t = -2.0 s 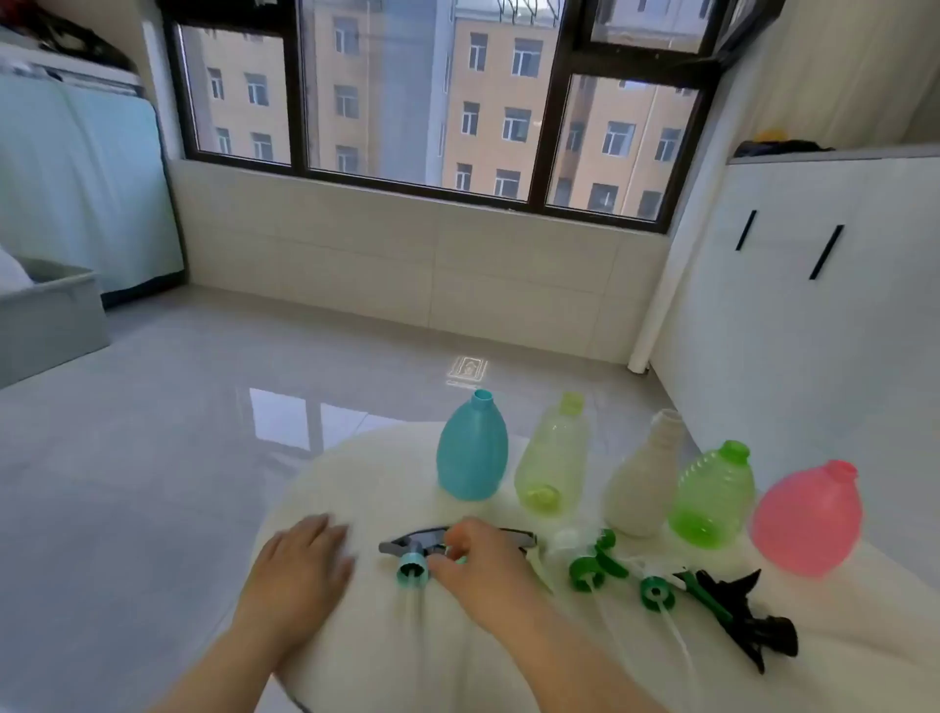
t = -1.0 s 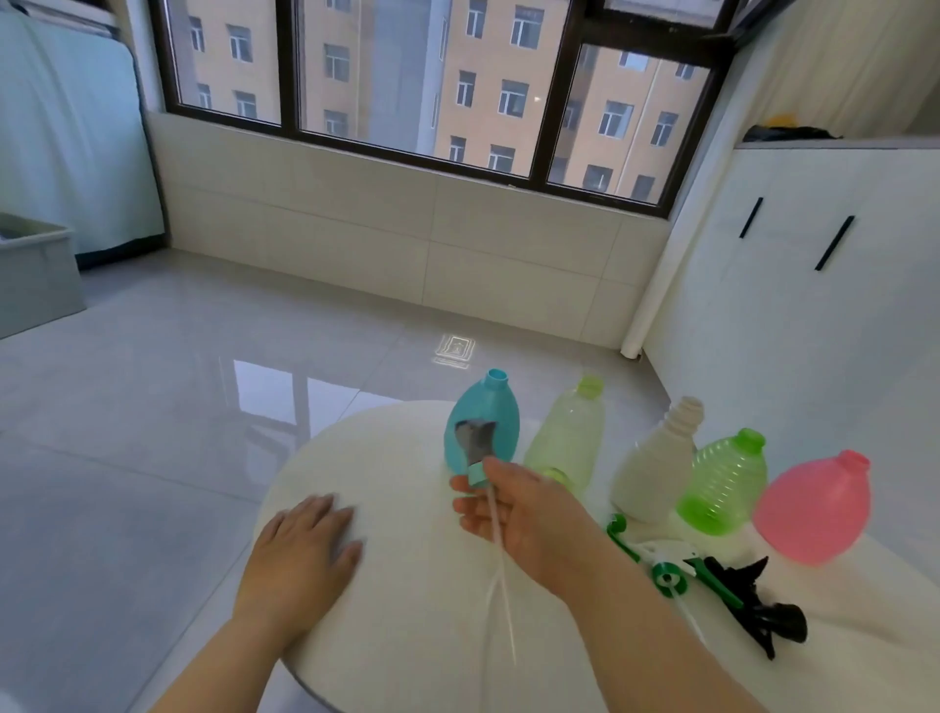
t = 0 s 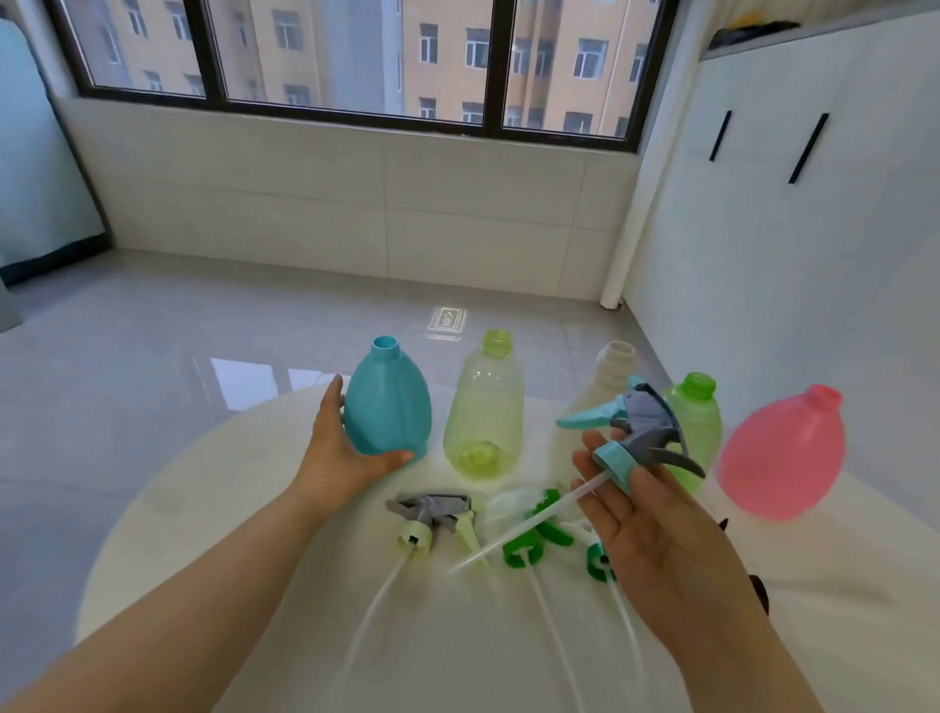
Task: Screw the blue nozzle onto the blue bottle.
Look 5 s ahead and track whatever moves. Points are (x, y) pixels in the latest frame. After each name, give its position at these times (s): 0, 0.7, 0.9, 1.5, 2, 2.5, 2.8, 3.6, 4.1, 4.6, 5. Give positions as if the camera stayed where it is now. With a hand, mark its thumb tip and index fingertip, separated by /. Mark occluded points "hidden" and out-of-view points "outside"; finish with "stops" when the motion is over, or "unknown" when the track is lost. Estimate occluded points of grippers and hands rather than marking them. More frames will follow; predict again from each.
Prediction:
blue and gray spray nozzle: (643, 426) (705, 425) (739, 427) (691, 416) (545, 460) (518, 478) (525, 480) (315, 424) (337, 401) (324, 426) (343, 426)
blue bottle: (386, 403) (373, 424) (389, 523) (410, 551) (406, 563) (387, 563) (396, 564) (274, 553) (302, 537) stops
left hand: (409, 453)/(340, 372) (389, 483)/(354, 382) (386, 603)/(369, 449) (408, 640)/(400, 485) (403, 662)/(401, 497) (384, 661)/(373, 501) (411, 664)/(379, 511) (349, 610)/(278, 485) (347, 590)/(278, 474) stops
right hand: (627, 476)/(610, 442) (685, 462)/(666, 426) (714, 455)/(703, 425) (655, 457)/(641, 408) (489, 520)/(494, 478) (481, 528)/(472, 488) (472, 495)/(488, 490) (255, 475)/(279, 450) (295, 394)/(270, 331) (266, 411)/(303, 391) (339, 384)/(237, 346)

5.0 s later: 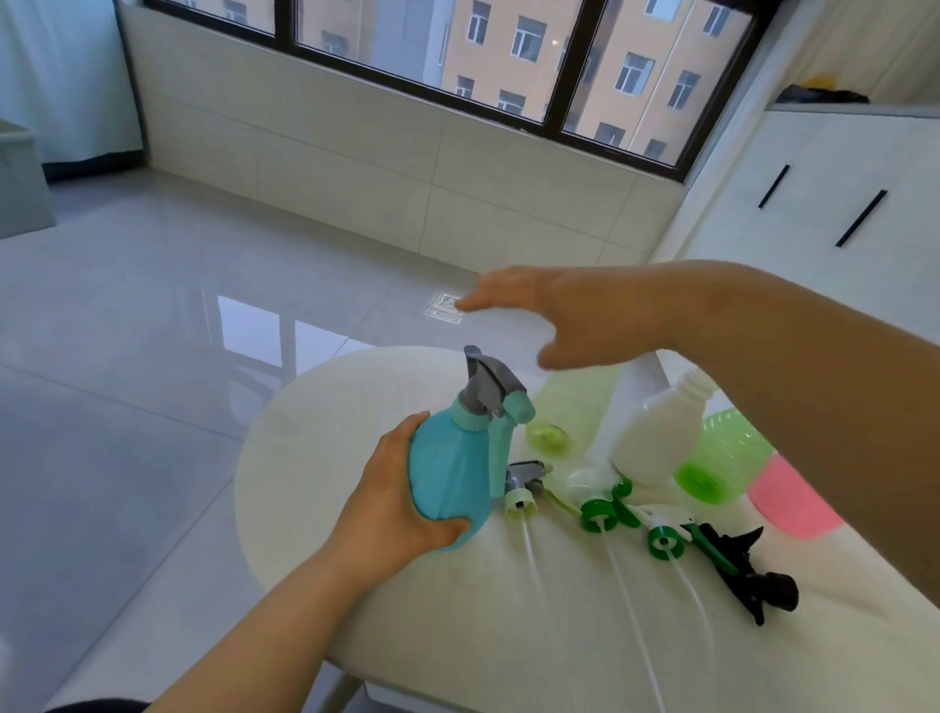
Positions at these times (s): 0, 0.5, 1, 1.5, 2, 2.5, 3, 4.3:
blue and gray spray nozzle: (491, 388) (476, 362) (482, 370) (483, 376) (493, 373) (492, 373) (501, 368) (544, 297)
blue bottle: (451, 473) (455, 469) (456, 469) (457, 469) (454, 469) (458, 472) (454, 469) (477, 391)
left hand: (472, 522)/(434, 415) (472, 522)/(433, 413) (476, 522)/(435, 417) (476, 520)/(441, 418) (467, 524)/(444, 421) (477, 524)/(445, 422) (483, 525)/(435, 408) (448, 483)/(412, 406)
right hand: (532, 353)/(446, 305) (453, 353)/(487, 368) (500, 372)/(424, 354) (469, 390)/(480, 370) (489, 397)/(471, 346) (481, 378)/(495, 366) (462, 429)/(488, 389) (482, 322)/(499, 314)

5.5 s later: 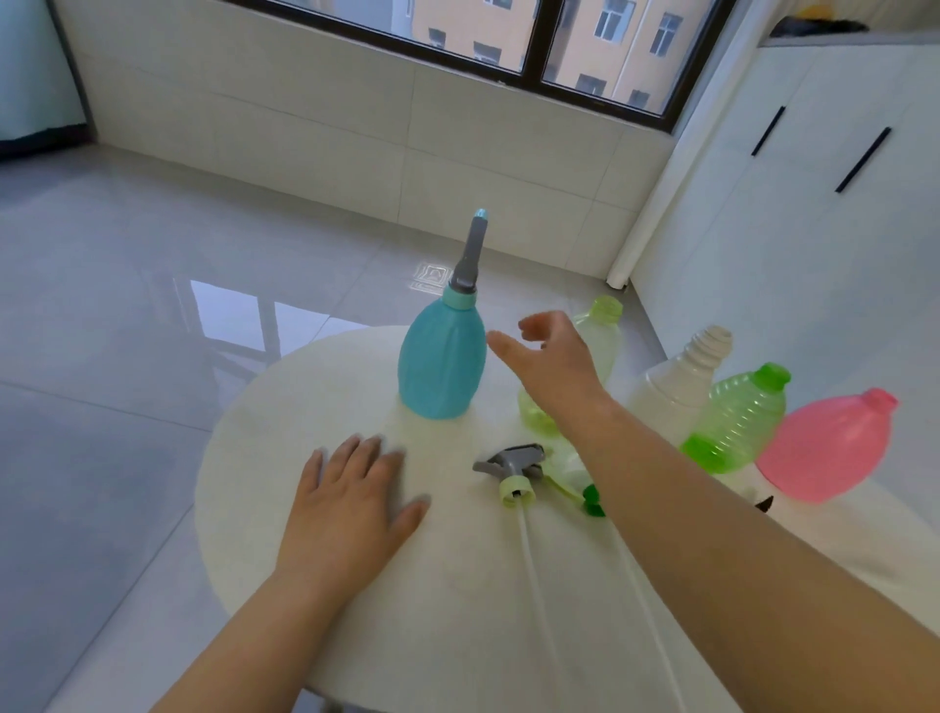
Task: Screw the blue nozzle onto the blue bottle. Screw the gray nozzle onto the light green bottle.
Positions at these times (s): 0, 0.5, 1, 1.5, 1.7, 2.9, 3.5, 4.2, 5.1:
gray spray nozzle with light green trigger: (514, 466) (503, 468) (552, 435) (788, 481) (838, 475) outside outside (782, 430) (732, 420)
light green translucent bottle: (592, 348) (592, 348) (592, 348) (592, 348) (592, 348) (623, 513) (663, 548) (736, 587) (686, 546)
left hand: (425, 481)/(403, 428) (423, 480)/(408, 435) (423, 480)/(409, 435) (464, 484)/(479, 474) (565, 422)/(544, 354) (545, 544)/(556, 437) (560, 596)/(575, 463) (624, 631)/(613, 493) (626, 589)/(600, 469)
right hand: (485, 332)/(511, 324) (481, 477)/(498, 473) (532, 441)/(537, 466) (743, 483)/(736, 477) (787, 485)/(771, 472) outside (920, 409)/(903, 409) (697, 455)/(711, 435) (650, 432)/(669, 423)

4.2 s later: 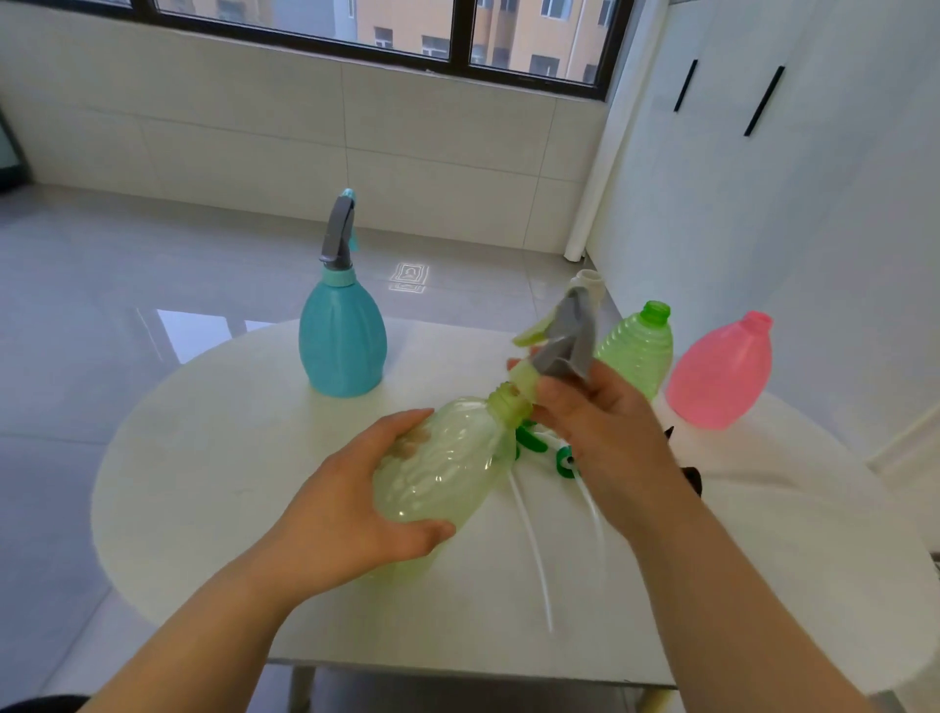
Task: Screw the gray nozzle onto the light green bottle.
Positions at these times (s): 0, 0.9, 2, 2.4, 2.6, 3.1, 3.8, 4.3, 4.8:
gray spray nozzle with light green trigger: (562, 341) (536, 342) (539, 329) (544, 354) (547, 344) (532, 312) (468, 317) (463, 313) (461, 313)
light green translucent bottle: (445, 466) (444, 451) (446, 445) (425, 452) (440, 442) (452, 439) (443, 461) (446, 460) (455, 446)
left hand: (450, 544)/(447, 426) (475, 514)/(439, 407) (464, 529)/(411, 415) (413, 517)/(396, 401) (433, 515)/(405, 399) (430, 481)/(412, 403) (456, 522)/(447, 404) (457, 521)/(452, 404) (488, 503)/(454, 409)
right hand: (527, 382)/(527, 361) (490, 369)/(504, 358) (486, 363)/(488, 343) (495, 389)/(493, 372) (502, 366)/(502, 355) (476, 357)/(478, 332) (423, 389)/(424, 350) (426, 385)/(428, 343) (458, 376)/(457, 355)

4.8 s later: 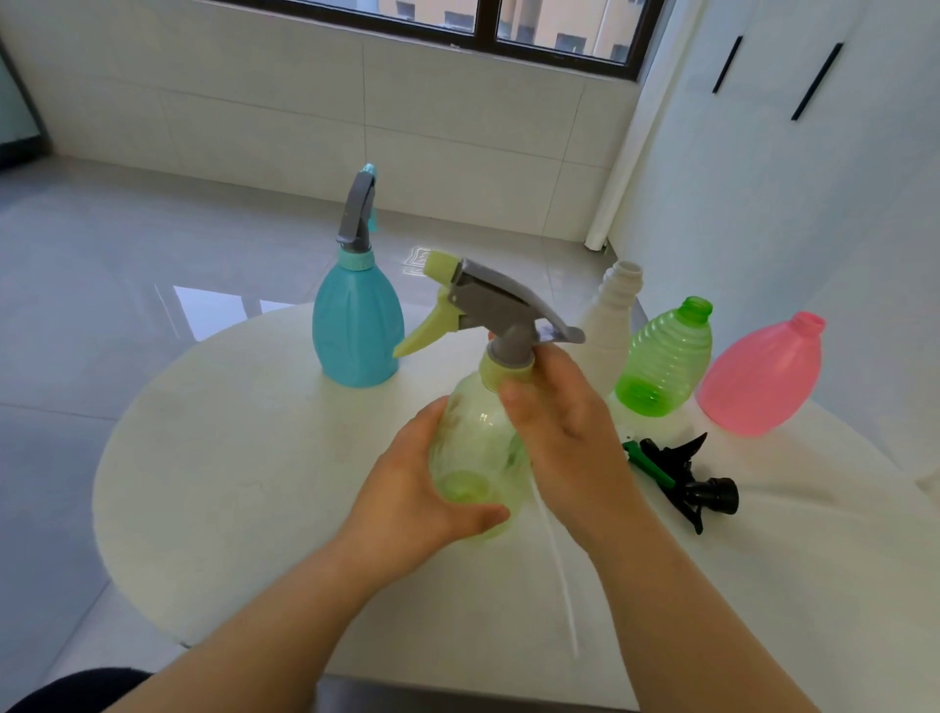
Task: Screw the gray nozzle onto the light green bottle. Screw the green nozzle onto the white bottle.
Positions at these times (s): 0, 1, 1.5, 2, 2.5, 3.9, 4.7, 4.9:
gray spray nozzle with light green trigger: (495, 306) (506, 300) (634, 322) (616, 317) (589, 234) (494, 210) stops
light green translucent bottle: (477, 448) (477, 456) (510, 476) (499, 462) (494, 372) (464, 328) stops
green spray nozzle with clear cover: (535, 443) (535, 443) (535, 443) (535, 443) (535, 443) (535, 443) (518, 428) (518, 426)
left hand: (512, 511)/(479, 410) (493, 525)/(482, 407) (490, 579)/(505, 437) (501, 556)/(488, 431) (438, 478)/(412, 378) (399, 463)/(390, 405) stops
right hand: (488, 376)/(488, 352) (468, 375)/(465, 346) (555, 375)/(522, 352) (526, 334)/(535, 367) (517, 282)/(539, 259) (452, 260)/(482, 235) (495, 441)/(549, 415) (501, 434)/(545, 428)

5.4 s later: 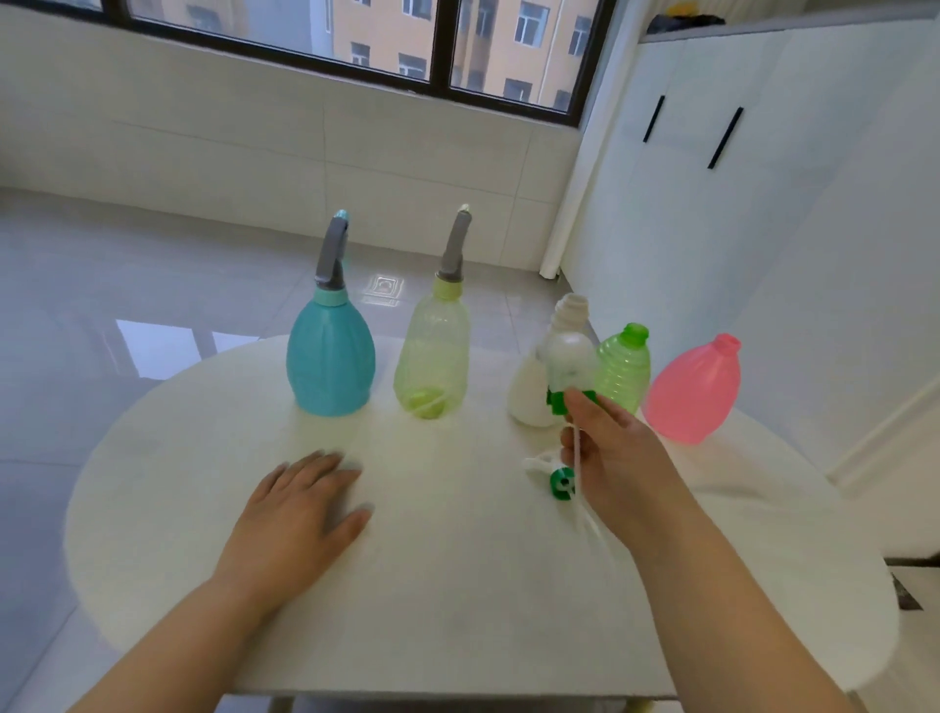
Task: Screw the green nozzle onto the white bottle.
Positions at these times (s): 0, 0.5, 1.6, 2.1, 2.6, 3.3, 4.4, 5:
green spray nozzle with clear cover: (568, 370) (766, 390) (772, 396) (776, 377) (731, 364) (584, 340) (517, 336) (519, 338)
white bottle: (540, 378) (540, 378) (563, 355) (427, 457) (448, 448) (492, 463) (475, 463) (471, 464)
left hand: (373, 495)/(364, 448) (519, 421)/(530, 399) (585, 369)/(571, 313) (461, 482)/(449, 408) (476, 489)/(470, 410) (524, 508)/(503, 416) (504, 492)/(478, 418) (508, 492)/(480, 416)
right hand: (559, 394)/(557, 399) (738, 399)/(739, 394) (730, 407)/(740, 390) (766, 381)/(763, 358) (709, 375)/(697, 348) (548, 395)/(549, 374) (477, 397)/(484, 350) (475, 398)/(486, 350)

